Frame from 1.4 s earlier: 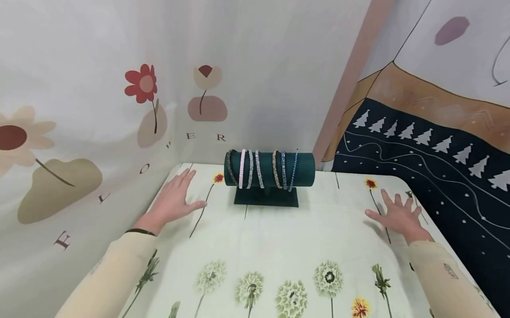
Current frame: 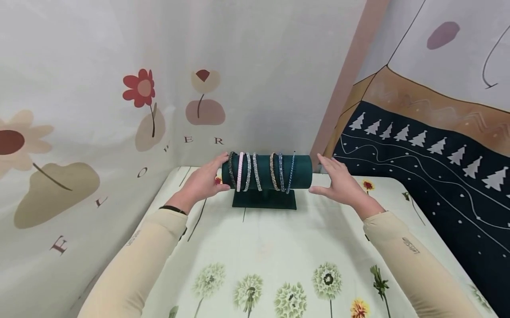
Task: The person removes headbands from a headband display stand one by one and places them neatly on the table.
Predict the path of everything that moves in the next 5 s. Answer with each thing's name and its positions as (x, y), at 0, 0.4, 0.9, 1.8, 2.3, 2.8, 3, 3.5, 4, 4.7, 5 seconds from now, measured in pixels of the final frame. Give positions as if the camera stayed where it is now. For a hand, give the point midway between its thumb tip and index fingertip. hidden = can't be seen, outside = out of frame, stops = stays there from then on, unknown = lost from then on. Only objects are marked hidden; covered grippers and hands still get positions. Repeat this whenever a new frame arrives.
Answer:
right hand: (308, 172) (291, 173) (284, 177) stops

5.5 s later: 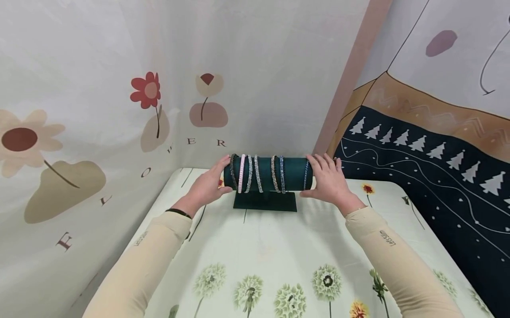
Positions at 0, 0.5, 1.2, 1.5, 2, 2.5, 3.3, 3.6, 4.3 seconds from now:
thin blue headband: (306, 174) (312, 177) (321, 180) (326, 188) (318, 201) (307, 204) stops

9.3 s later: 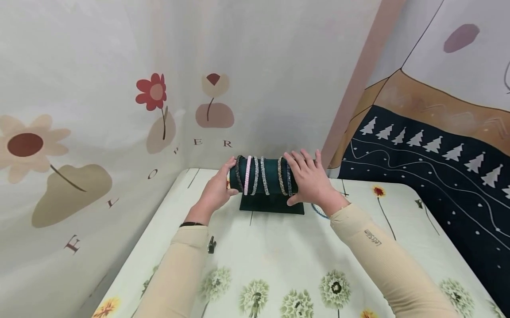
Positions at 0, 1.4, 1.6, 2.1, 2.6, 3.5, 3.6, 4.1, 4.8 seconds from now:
dark blue rhinestone headband: (288, 178) (292, 177) (294, 176) (297, 176) (303, 175) (305, 174) (305, 175) (310, 174) (320, 173)
right hand: (279, 179) (282, 176) (285, 176) (287, 175) (293, 175) (293, 175) (294, 175) (299, 174) (307, 175)

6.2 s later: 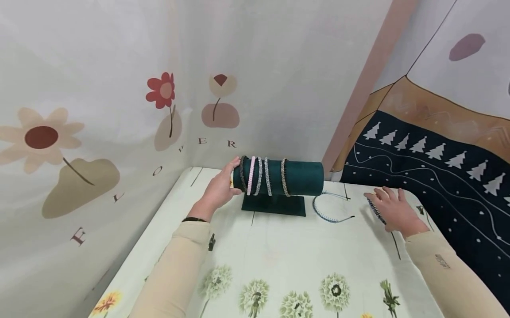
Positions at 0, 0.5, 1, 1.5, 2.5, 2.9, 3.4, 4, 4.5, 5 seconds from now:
dark blue rhinestone headband: (375, 209) (365, 211) (355, 211) (351, 208) stops
right hand: (371, 212) (364, 213) (360, 214) (358, 224) (350, 212) (340, 185) (315, 169) (280, 175) (273, 177) (276, 177)

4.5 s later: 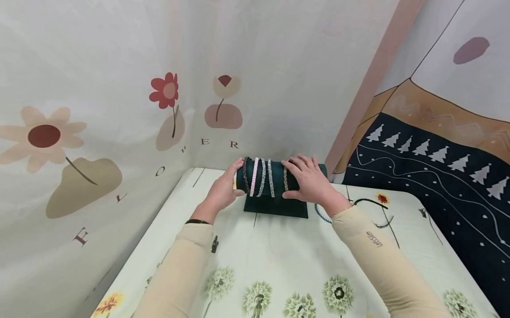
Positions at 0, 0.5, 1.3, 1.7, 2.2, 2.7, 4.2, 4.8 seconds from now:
gold rhinestone headband: (286, 178) (288, 178) (288, 179) (288, 179) (293, 179) (300, 179) (322, 180) (326, 179)
right hand: (277, 178) (279, 178) (280, 181) (280, 180) (284, 179) (291, 179) (311, 181) (313, 181)

